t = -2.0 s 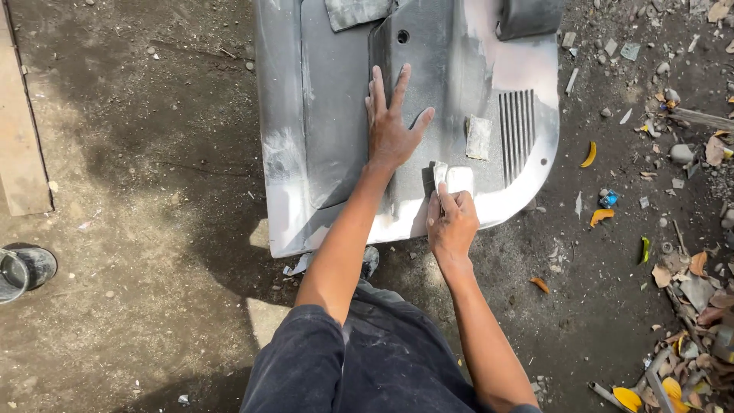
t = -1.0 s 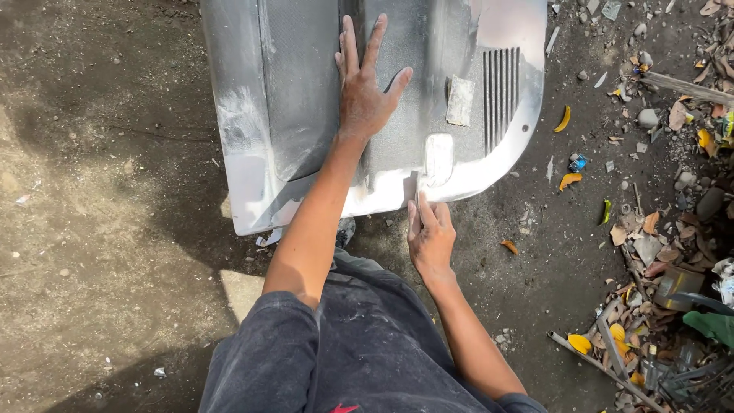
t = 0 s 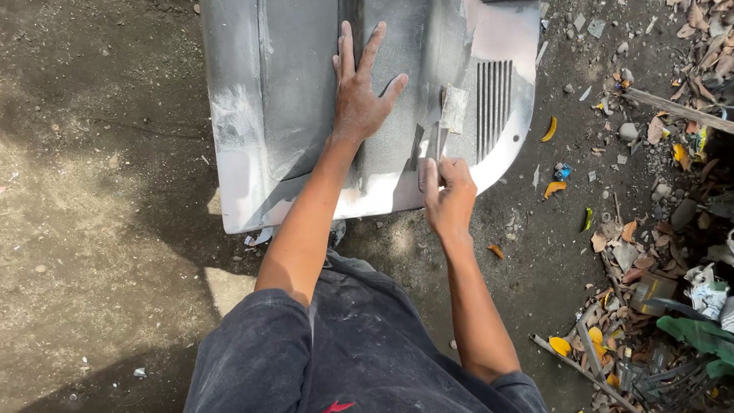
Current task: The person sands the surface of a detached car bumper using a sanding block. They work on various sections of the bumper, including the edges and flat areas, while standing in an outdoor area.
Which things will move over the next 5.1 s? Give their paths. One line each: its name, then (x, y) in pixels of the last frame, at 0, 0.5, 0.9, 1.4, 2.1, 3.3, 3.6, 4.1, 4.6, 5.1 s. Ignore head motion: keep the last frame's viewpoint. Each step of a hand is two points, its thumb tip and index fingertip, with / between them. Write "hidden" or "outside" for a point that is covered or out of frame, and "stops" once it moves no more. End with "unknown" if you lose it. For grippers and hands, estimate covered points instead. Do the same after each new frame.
folded sandpaper sanding block: (442, 142) (408, 161) (412, 189) (414, 179) (409, 176) (415, 150) (410, 180) (413, 146) (414, 177) (412, 190)
right hand: (432, 164)/(428, 172) (400, 192)/(410, 172) (410, 203)/(414, 181) (411, 199)/(413, 176) (404, 201)/(413, 181) (407, 173)/(409, 167) (408, 208)/(412, 188) (404, 173)/(412, 152) (408, 202)/(413, 183) (409, 215)/(414, 193)

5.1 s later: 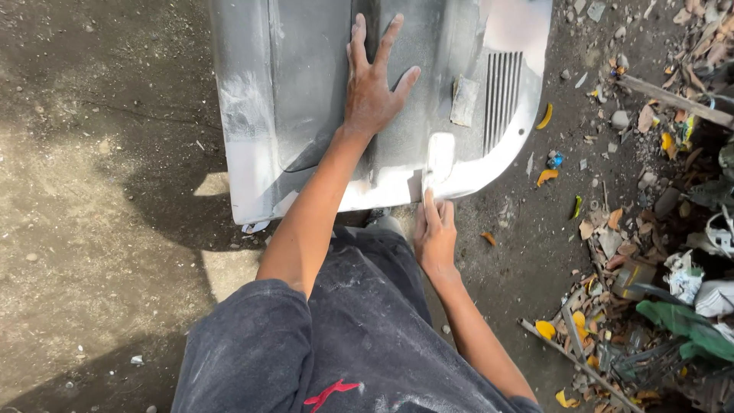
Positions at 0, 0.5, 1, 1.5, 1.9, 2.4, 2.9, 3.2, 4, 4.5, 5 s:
folded sandpaper sanding block: (428, 184) (500, 134) (502, 148) (476, 165) (428, 132) (414, 127) (480, 128) (441, 219) (387, 197) (397, 184) (395, 170)
left hand: (417, 71)/(396, 20) (427, 187)/(426, 144) (416, 182)/(403, 146) (301, 144)/(216, 132) (285, 145)/(227, 121) (288, 137)/(225, 114) (279, 133)/(220, 115) (418, 236)/(430, 218) (396, 234)/(394, 202) (408, 210)/(402, 182) (409, 190)/(397, 165)
right hand: (423, 208)/(429, 187) (499, 144)/(491, 155) (500, 157)/(493, 166) (476, 180)/(471, 174) (417, 154)/(424, 136) (409, 155)/(418, 132) (485, 144)/(484, 128) (448, 203)/(439, 204) (479, 117)/(488, 107) (430, 104)/(466, 48) (436, 104)/(465, 52)

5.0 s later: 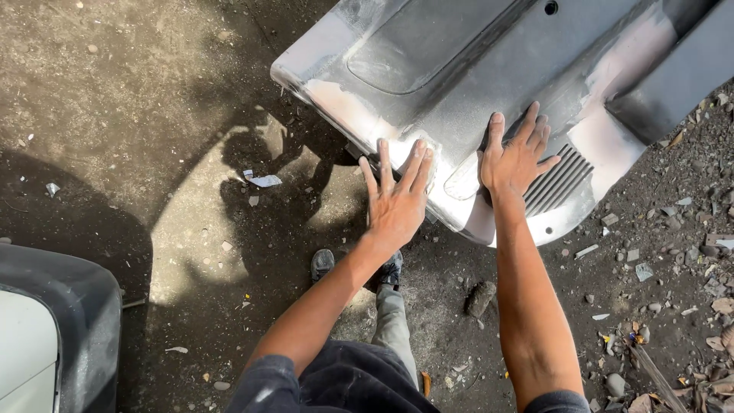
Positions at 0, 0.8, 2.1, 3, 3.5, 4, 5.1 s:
folded sandpaper sanding block: (422, 158) (414, 160) (437, 147) (415, 140) (424, 143) (429, 143) (416, 148)
left hand: (418, 194)/(429, 150) (425, 184)/(418, 148) (440, 180)/(441, 140) (415, 180)/(426, 141) (423, 180)/(437, 146) (405, 180)/(437, 145) (414, 180)/(424, 145)

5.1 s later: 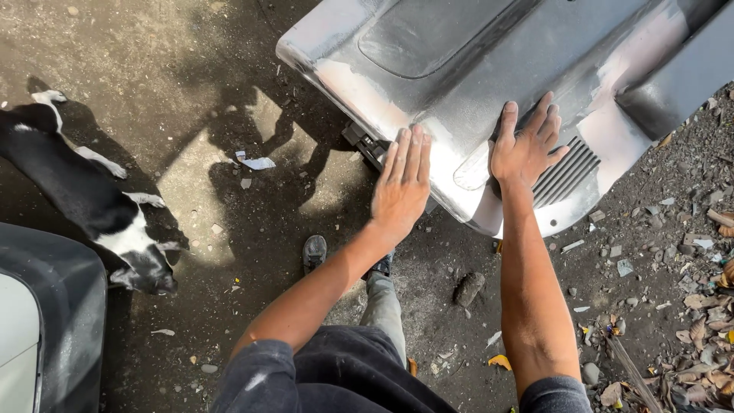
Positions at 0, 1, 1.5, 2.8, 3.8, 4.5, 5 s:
folded sandpaper sanding block: (415, 135) (394, 140) (383, 125) (392, 131) (391, 125) (424, 194) (426, 202)
left hand: (411, 168)/(424, 133) (381, 171)/(398, 142) (372, 160)/(385, 124) (378, 167)/(399, 134) (381, 168)/(407, 132) (411, 226)/(431, 191) (408, 212)/(417, 205)
right hand: (510, 109)/(550, 97) (505, 114)/(546, 103) (503, 108)/(545, 96) (511, 109)/(552, 95) (507, 117)/(552, 104) (514, 136)/(546, 122) (418, 205)/(423, 194)

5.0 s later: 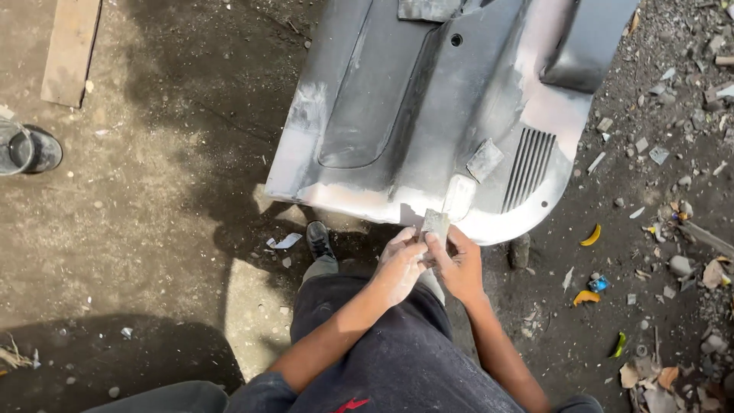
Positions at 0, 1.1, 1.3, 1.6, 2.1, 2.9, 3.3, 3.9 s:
folded sandpaper sanding block: (435, 229) (448, 204) (447, 206) (445, 218) (448, 221) (450, 227) (414, 214) (409, 215)
left hand: (425, 243)/(430, 233) (451, 135)/(468, 98) (446, 134)/(465, 97) (444, 133)/(463, 97) (442, 133)/(464, 94) (441, 131)/(462, 94) (442, 130)/(464, 92) (440, 125)/(462, 85)
right hand: (430, 239)/(430, 222) (417, 221)/(440, 196) (424, 224)/(445, 199) (418, 225)/(438, 210) (426, 239)/(446, 217) (420, 244)/(445, 225) (402, 231)/(429, 217) (410, 210)/(405, 219)

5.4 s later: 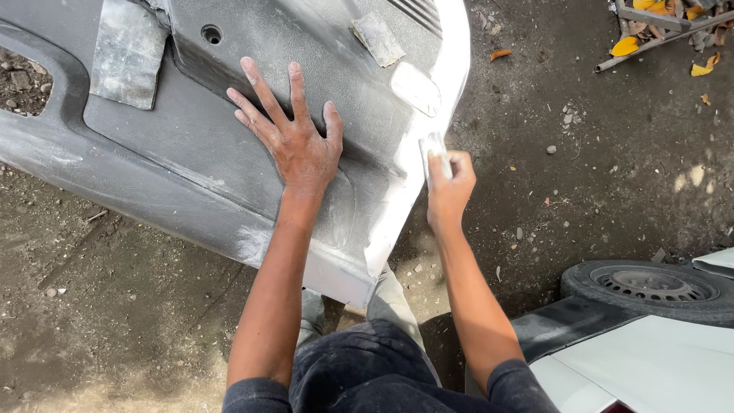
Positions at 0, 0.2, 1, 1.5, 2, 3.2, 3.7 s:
folded sandpaper sanding block: (435, 158) (421, 184) (440, 149) (437, 146) (433, 135) (423, 160) (413, 172)
right hand: (434, 154)/(437, 164) (417, 182)/(424, 186) (439, 150)/(441, 157) (437, 142)/(440, 148) (441, 160)/(437, 135) (430, 185)/(414, 161) (429, 185)/(418, 161)

